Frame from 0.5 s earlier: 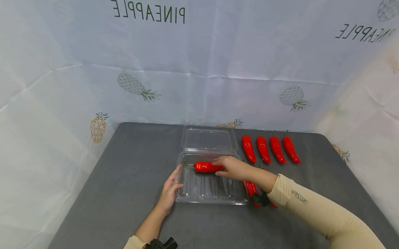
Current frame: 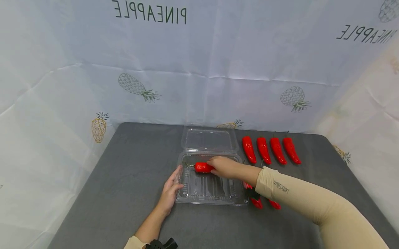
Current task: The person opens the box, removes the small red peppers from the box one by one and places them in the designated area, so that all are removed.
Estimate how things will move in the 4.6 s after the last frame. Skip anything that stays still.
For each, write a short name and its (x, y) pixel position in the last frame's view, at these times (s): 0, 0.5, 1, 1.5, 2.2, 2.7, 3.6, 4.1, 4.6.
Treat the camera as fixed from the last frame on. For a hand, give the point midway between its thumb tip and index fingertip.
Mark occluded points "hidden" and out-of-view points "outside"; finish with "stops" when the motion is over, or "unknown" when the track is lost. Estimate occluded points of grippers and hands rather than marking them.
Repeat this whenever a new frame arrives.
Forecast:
red pepper: (209, 168) (209, 169) (207, 173) (208, 174) (216, 172) (232, 172) (265, 174) (286, 177) (287, 180)
right hand: (209, 170) (207, 172) (203, 175) (203, 175) (213, 170) (231, 169) (268, 169) (289, 170) (291, 172)

